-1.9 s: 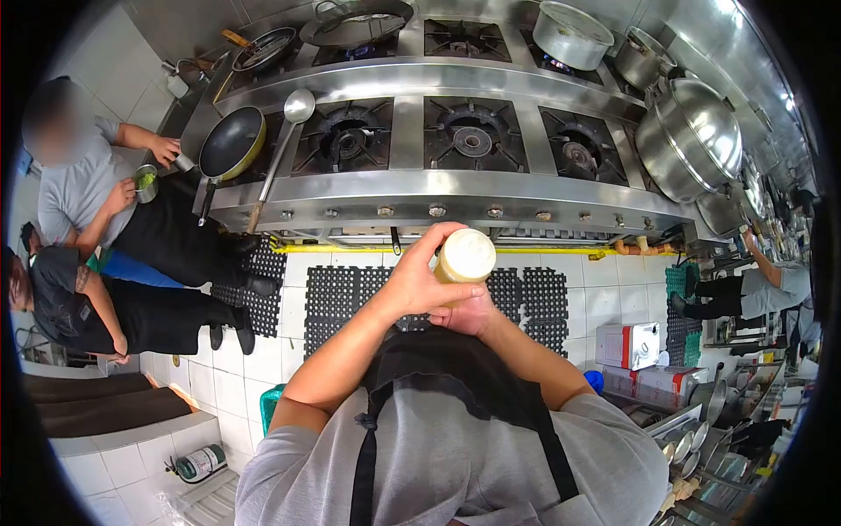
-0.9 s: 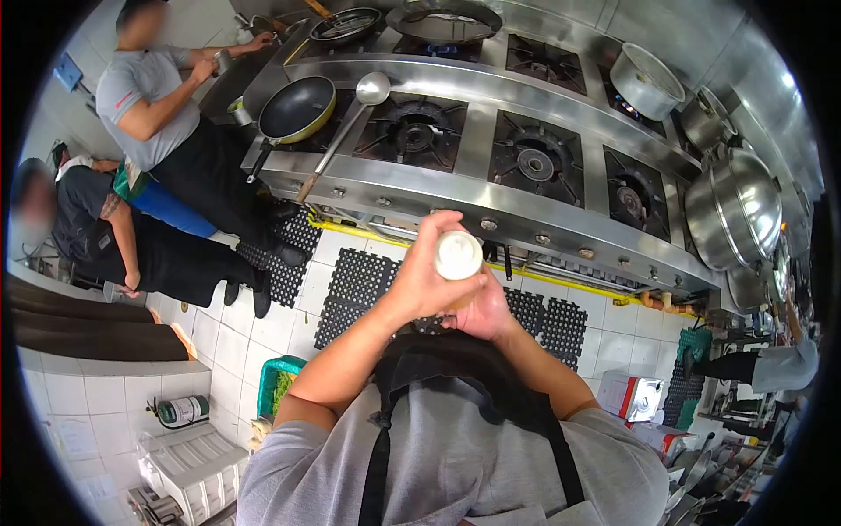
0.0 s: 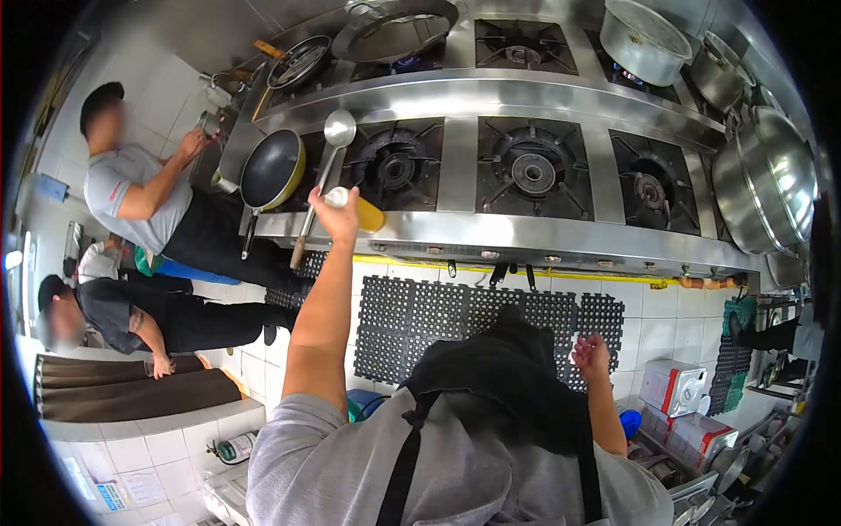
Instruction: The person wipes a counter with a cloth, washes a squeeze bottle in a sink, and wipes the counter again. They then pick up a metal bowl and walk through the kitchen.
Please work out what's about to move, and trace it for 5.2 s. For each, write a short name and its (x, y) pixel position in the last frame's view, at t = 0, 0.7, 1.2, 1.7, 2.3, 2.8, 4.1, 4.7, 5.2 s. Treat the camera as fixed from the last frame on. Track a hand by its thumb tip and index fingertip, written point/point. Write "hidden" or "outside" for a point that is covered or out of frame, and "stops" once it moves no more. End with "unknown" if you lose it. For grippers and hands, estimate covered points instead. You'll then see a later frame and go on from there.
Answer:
right hand: (597, 331)/(587, 336) (615, 236)/(619, 229) (590, 207)/(609, 189) (582, 210)/(599, 190) stops

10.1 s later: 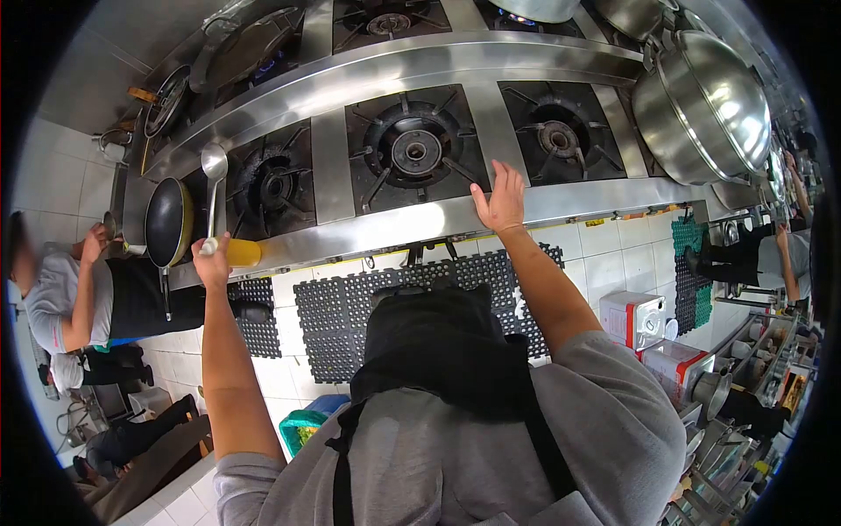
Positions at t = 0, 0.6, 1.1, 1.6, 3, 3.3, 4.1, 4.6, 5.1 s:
right hand: (479, 184)/(496, 161) (493, 184)/(498, 160) (492, 188)/(491, 162) (490, 188)/(479, 176) (486, 189)/(479, 182) (479, 190)/(477, 177) (468, 195)/(473, 173) (466, 197)/(470, 165) (462, 201)/(463, 166)

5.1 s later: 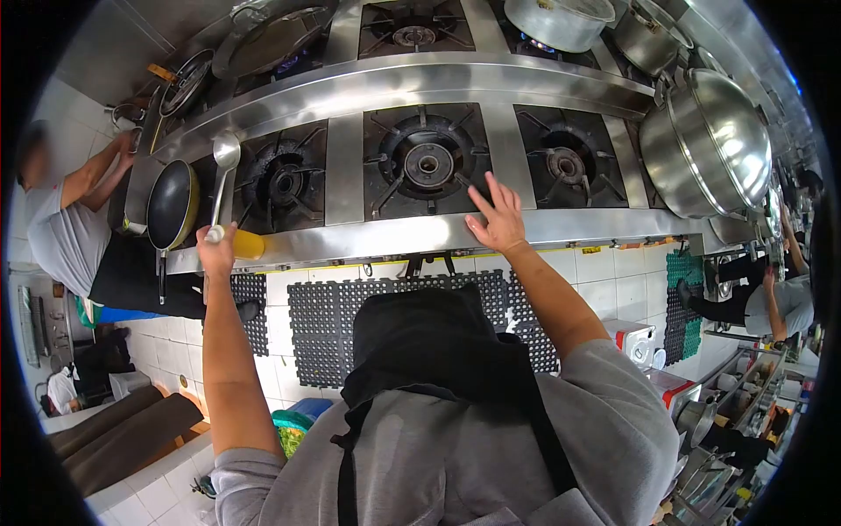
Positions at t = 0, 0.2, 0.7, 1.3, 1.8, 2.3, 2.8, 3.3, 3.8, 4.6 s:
squeeze bottle of yellow oil: (239, 242) (240, 242) (239, 243) (239, 242) (239, 242) (239, 242) (238, 241) (238, 242) (237, 241) (195, 267)
left hand: (232, 224)/(213, 228) (232, 224)/(213, 228) (233, 225)/(213, 228) (232, 224)/(213, 228) (231, 224)/(211, 228) (232, 224)/(211, 230) (232, 224)/(212, 229) (232, 223)/(211, 229) (233, 225)/(209, 228) (195, 270)/(178, 259)
right hand: (471, 216)/(476, 183) (467, 210)/(475, 176) (459, 210)/(471, 174) (459, 207)/(477, 178) (458, 213)/(470, 185) (460, 216)/(476, 185) (454, 211)/(469, 180) (454, 203)/(470, 176) (465, 297)/(470, 276) (331, 305)/(328, 286)

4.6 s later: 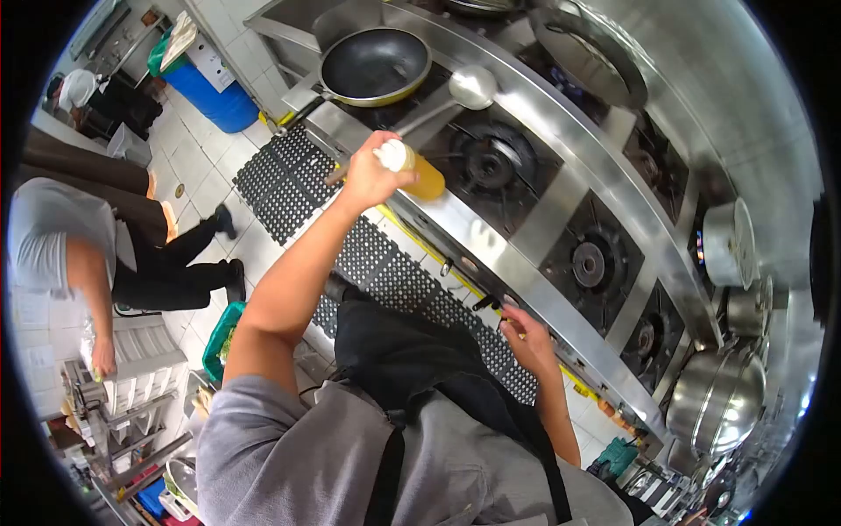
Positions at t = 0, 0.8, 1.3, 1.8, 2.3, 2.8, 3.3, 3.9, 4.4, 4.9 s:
squeeze bottle of yellow oil: (413, 171) (188, 111) (203, 47) outside outside outside outside outside stops
left hand: (412, 175)/(398, 142) (170, 114)/(178, 80) (195, 50)/(201, 33) outside outside outside outside outside stops
right hand: (501, 325)/(505, 306) (210, 104)/(199, 117) (211, 50)/(208, 53) outside outside outside outside outside stops

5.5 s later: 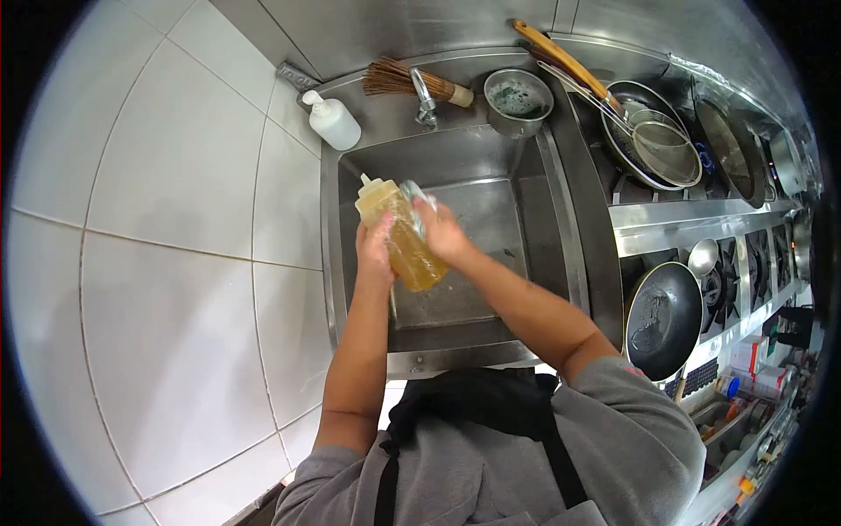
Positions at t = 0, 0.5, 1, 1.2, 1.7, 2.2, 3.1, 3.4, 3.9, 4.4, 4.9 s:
squeeze bottle of yellow oil: (401, 235) (403, 240) (401, 245) (390, 236) (394, 246) (388, 230) (410, 242) (408, 221) (390, 186) (394, 177) (418, 174)
soapy green scouring pad: (415, 203) (410, 200) (414, 217) (411, 227) (425, 230) (412, 224) (429, 221) (446, 207) (473, 186) (505, 99) (505, 99)
left hand: (384, 212)/(387, 199) (393, 221)/(393, 205) (402, 228)/(397, 209) (370, 211)/(382, 210) (370, 215)/(381, 209) (372, 211)/(383, 207) (418, 231)/(402, 208) (435, 220)/(380, 197) (426, 199)/(385, 190) (407, 179)/(388, 168) (421, 163)/(408, 154)
right hand: (415, 199)/(409, 203) (408, 209)/(411, 202) (411, 214)/(409, 211) (400, 243)/(404, 220) (411, 229)/(415, 223) (400, 242)/(402, 215) (422, 209)/(411, 207) (436, 214)/(410, 220) (464, 186)/(470, 188) (443, 103)/(455, 106) (411, 110)/(416, 130)

